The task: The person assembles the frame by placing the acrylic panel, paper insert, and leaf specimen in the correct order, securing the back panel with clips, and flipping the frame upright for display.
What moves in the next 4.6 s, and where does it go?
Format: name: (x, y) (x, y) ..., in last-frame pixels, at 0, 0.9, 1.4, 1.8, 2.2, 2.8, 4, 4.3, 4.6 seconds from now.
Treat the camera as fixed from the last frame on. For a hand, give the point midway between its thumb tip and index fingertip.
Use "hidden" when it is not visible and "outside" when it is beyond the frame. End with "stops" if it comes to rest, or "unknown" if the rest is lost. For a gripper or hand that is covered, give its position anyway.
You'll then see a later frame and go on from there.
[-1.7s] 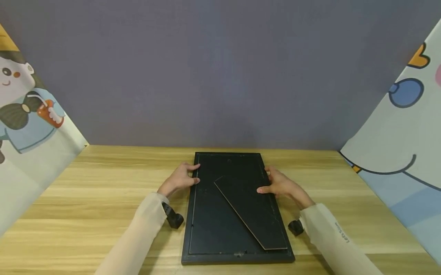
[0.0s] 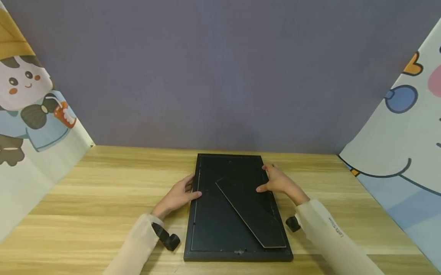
black picture frame with leaf specimen: (234, 200) (234, 201) (232, 196) (230, 186) (231, 179) (230, 159) (232, 143) stops
left hand: (198, 183) (199, 194) (196, 188) (194, 180) (193, 173) (191, 157) (192, 149) (193, 151) (193, 154)
right hand: (261, 179) (270, 185) (267, 180) (269, 173) (271, 167) (274, 152) (278, 145) (269, 154) (253, 173)

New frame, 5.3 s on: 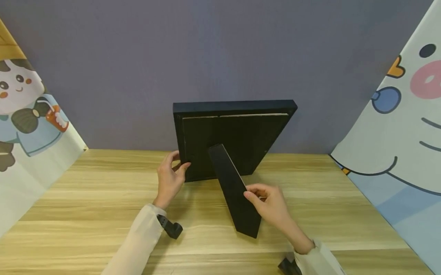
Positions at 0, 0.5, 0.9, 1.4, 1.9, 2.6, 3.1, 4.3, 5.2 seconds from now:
black picture frame with leaf specimen: (227, 145) (226, 148) (226, 150) (226, 150) (229, 148) (229, 146) (230, 148) (231, 150) (238, 158)
left hand: (188, 159) (187, 160) (188, 161) (186, 160) (186, 166) (194, 177) (197, 182) (221, 197) (241, 211)
right hand: (246, 194) (241, 203) (238, 206) (241, 216) (253, 213) (269, 199) (270, 186) (258, 168) (273, 172)

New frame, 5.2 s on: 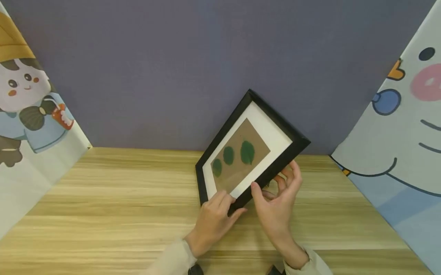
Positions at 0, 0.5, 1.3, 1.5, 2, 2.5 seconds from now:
black picture frame with leaf specimen: (239, 157) (241, 161) (229, 169) (228, 167) (225, 165) (223, 163)
left hand: (241, 209) (208, 169) (187, 157) (188, 163) (178, 166) (182, 174)
right hand: (274, 171) (280, 173) (281, 173) (283, 166) (281, 151) (277, 144)

